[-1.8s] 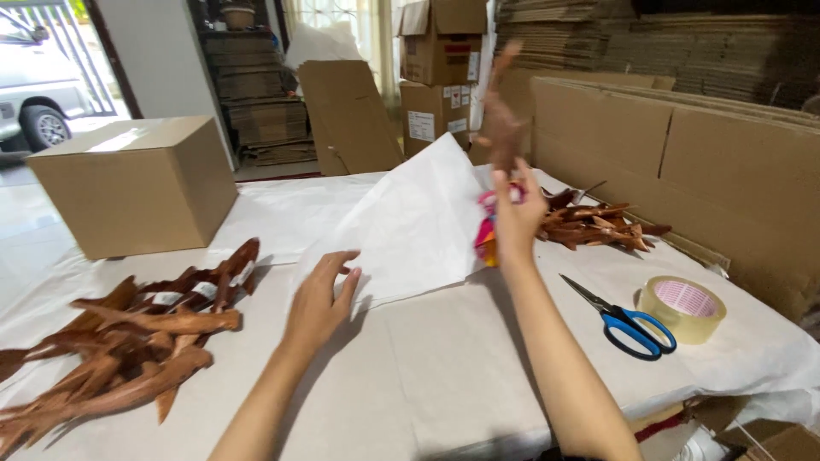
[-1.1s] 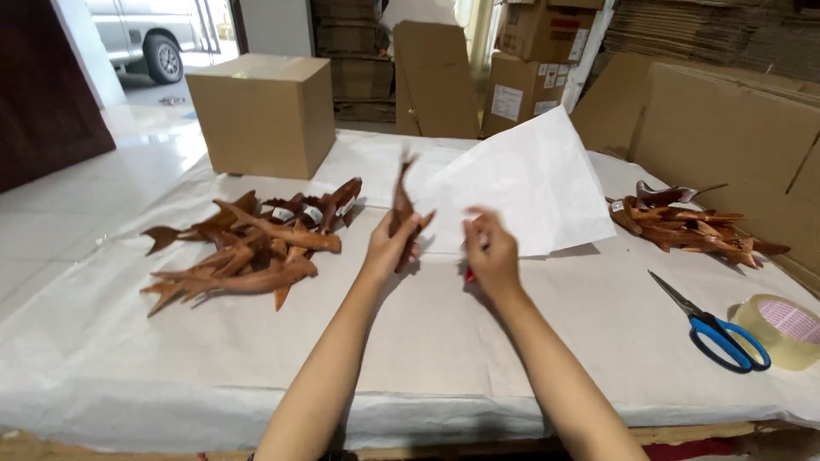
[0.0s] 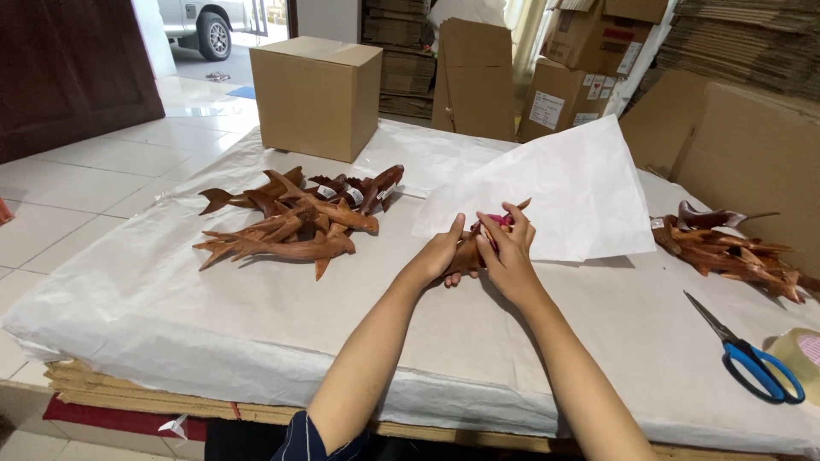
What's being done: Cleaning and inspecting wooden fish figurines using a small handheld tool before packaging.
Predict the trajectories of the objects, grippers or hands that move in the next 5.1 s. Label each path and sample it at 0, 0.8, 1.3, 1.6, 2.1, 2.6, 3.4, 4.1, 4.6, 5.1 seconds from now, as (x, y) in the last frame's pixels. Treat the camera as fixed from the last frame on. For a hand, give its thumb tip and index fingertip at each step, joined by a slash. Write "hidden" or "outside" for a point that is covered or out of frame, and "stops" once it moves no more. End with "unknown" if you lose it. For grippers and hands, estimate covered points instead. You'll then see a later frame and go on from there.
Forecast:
carved wooden shark figurine: (469, 252) (477, 245) (473, 255) (477, 258) (480, 255) (480, 256) (482, 243) (487, 255) (485, 259) (493, 249)
small pink multicolored cloth: (495, 225) (501, 234) (486, 242) (496, 249) (499, 250) (506, 246) (563, 230) (538, 237) (536, 241) (559, 230)
left hand: (464, 211)/(480, 244) (473, 215)/(480, 242) (472, 223)/(479, 251) (484, 240)/(478, 255) (485, 241)/(479, 255) (484, 240)/(479, 256) (476, 227)/(478, 247) (486, 239)/(481, 259) (486, 242)/(481, 262) (488, 255)/(483, 250)
right hand: (479, 239)/(478, 215) (497, 240)/(494, 218) (490, 250)/(488, 234) (488, 257)/(490, 239) (488, 250)/(487, 236) (500, 242)/(501, 234) (600, 222)/(605, 220) (510, 239)/(525, 233) (521, 235)/(527, 244) (554, 217)/(543, 236)

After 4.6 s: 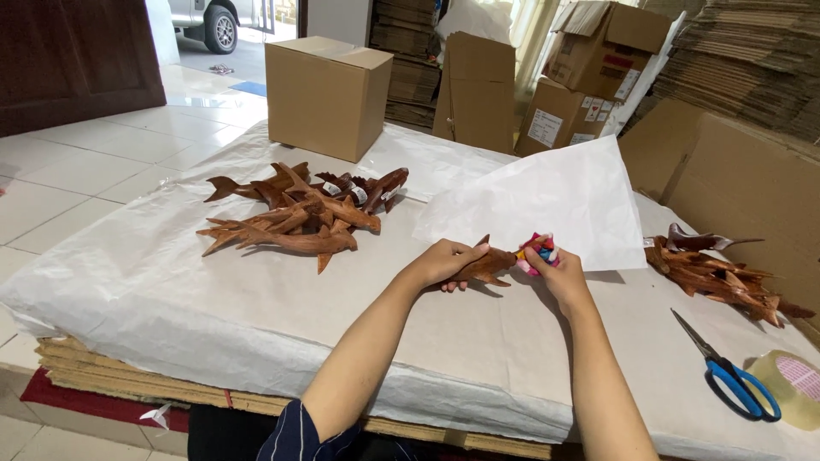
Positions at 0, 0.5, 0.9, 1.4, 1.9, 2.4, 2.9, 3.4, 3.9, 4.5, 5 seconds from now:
carved wooden shark figurine: (488, 265) (497, 256) (487, 239) (483, 243) (482, 241) (473, 229) (474, 226) (473, 231) (477, 228) (469, 223) (482, 228)
small pink multicolored cloth: (538, 252) (561, 243) (573, 250) (529, 261) (530, 261) (566, 253) (543, 248) (524, 247) (533, 254) (524, 248) (539, 253)
left hand: (490, 248)/(483, 268) (492, 261)/(486, 256) (471, 254)/(480, 229) (457, 245)/(470, 225) (471, 218)/(437, 205) (450, 203)/(437, 208) (455, 202)/(440, 207) (460, 208)/(440, 208) (461, 207)/(444, 203) (450, 199)/(434, 199) (467, 210)/(456, 206)
right hand: (524, 245)/(529, 255) (557, 230)/(545, 247) (572, 238)/(586, 236) (507, 253)/(517, 262) (507, 254)/(513, 254) (553, 239)/(563, 236) (552, 242)/(558, 229) (520, 251)/(526, 239) (540, 241)/(535, 239) (519, 241)/(523, 226) (534, 237)/(528, 235)

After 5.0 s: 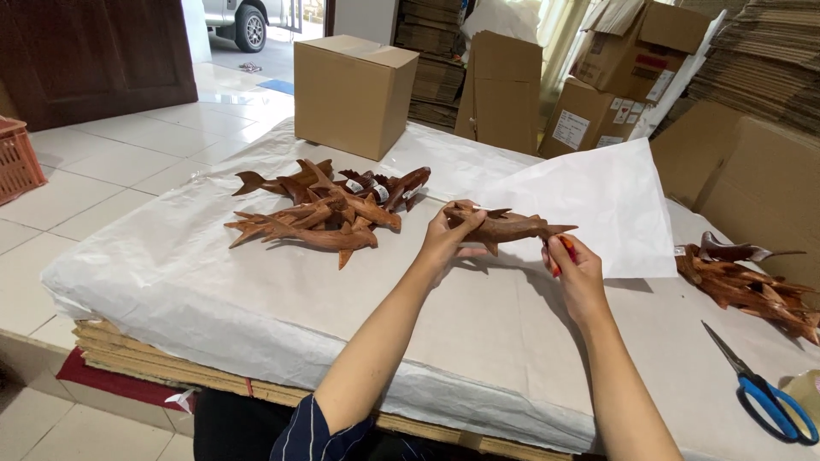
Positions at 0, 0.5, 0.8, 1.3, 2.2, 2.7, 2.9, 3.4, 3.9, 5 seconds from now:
carved wooden shark figurine: (501, 228) (493, 226) (485, 216) (464, 210) (482, 225) (466, 220) (468, 219) (486, 210) (470, 243) (476, 222)
small pink multicolored cloth: (559, 255) (547, 251) (534, 250) (521, 256) (515, 257) (511, 259) (516, 253) (534, 248) (527, 252) (519, 252)
left hand: (486, 210)/(475, 205) (482, 207)/(464, 211) (478, 207)/(464, 206) (451, 201)/(439, 208) (484, 211)/(473, 211) (455, 198)/(454, 205) (457, 197)/(455, 205) (546, 290)/(530, 271) unknown
right hand: (554, 239)/(547, 237) (542, 238)/(535, 255) (527, 239)/(520, 255) (506, 243)/(509, 269) (492, 256)/(493, 267) (495, 261)/(497, 270) (503, 251)/(502, 270) (530, 237)/(525, 249) (519, 244)/(515, 255) (522, 261)/(513, 249)

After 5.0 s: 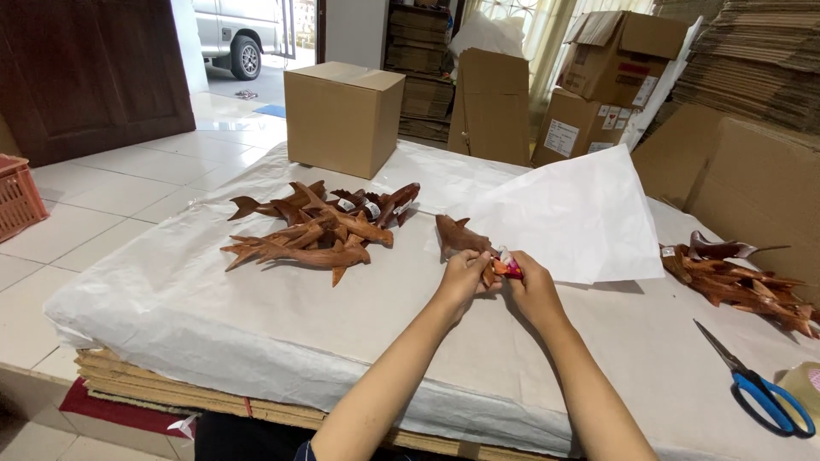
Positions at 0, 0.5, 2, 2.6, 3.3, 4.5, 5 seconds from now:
carved wooden shark figurine: (463, 238) (470, 211) (501, 221) (542, 234) (536, 242) (538, 244) (536, 258)
small pink multicolored cloth: (506, 265) (531, 255) (515, 256) (537, 246) (547, 244) (545, 246) (565, 253)
left hand: (487, 253)/(484, 257) (480, 248)/(484, 242) (500, 264)/(502, 258) (517, 283)/(515, 281) (515, 284)/(514, 277) (514, 289)/(515, 278) (515, 293)/(514, 291)
right hand: (509, 273)/(500, 263) (521, 260)/(529, 243) (509, 264)/(506, 250) (529, 246)/(532, 241) (547, 251)/(546, 237) (539, 249)/(542, 241) (560, 254)/(573, 241)

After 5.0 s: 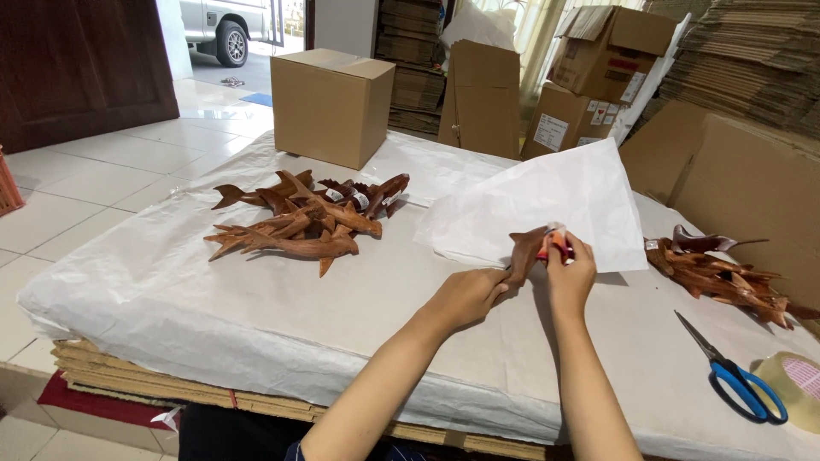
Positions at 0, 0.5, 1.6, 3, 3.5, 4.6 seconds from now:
carved wooden shark figurine: (527, 250) (496, 251) stops
small pink multicolored cloth: (555, 246) (513, 259) (518, 263) (528, 255) (524, 262) (520, 258)
left hand: (505, 285)/(505, 283) (496, 288)/(478, 276) (496, 289)/(478, 275) (499, 282)/(485, 273) (497, 278)/(482, 271) (497, 276)/(480, 268)
right hand: (550, 246)/(563, 234) (504, 266)/(507, 251) (505, 267)/(510, 261) (524, 251)/(526, 248) (510, 265)/(517, 253) (511, 267)/(513, 248)

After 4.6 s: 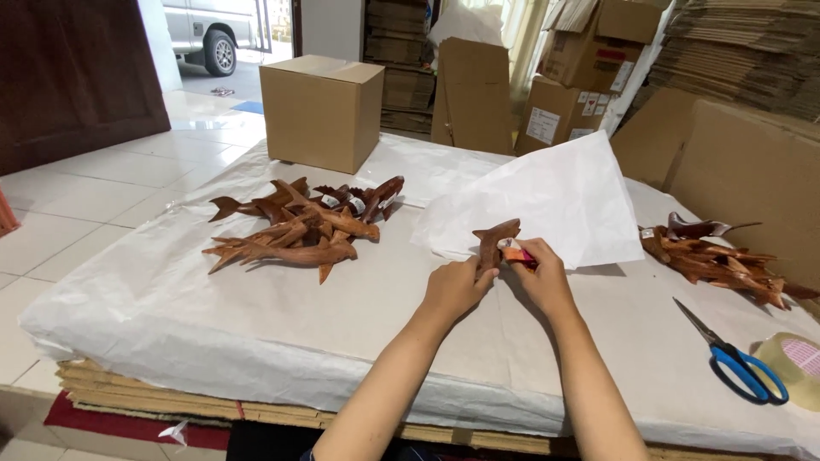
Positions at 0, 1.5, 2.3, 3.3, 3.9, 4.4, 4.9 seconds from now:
carved wooden shark figurine: (491, 243) (500, 238) (497, 241) (504, 238) (514, 250) (514, 251) (480, 258)
small pink multicolored cloth: (516, 252) (524, 238) (498, 247) (535, 238) (552, 234) (552, 241) (506, 234)
left hand: (494, 271)/(477, 264) (477, 256)/(477, 242) (476, 256)/(481, 242) (479, 251)/(482, 241) (493, 255)/(496, 244) (494, 271)/(494, 243) (480, 274)/(477, 250)
right hand: (509, 262)/(509, 243) (527, 246)/(528, 231) (497, 257)/(485, 235) (533, 239)/(528, 225) (537, 232)/(535, 217) (530, 232)/(544, 221) (501, 250)/(488, 231)

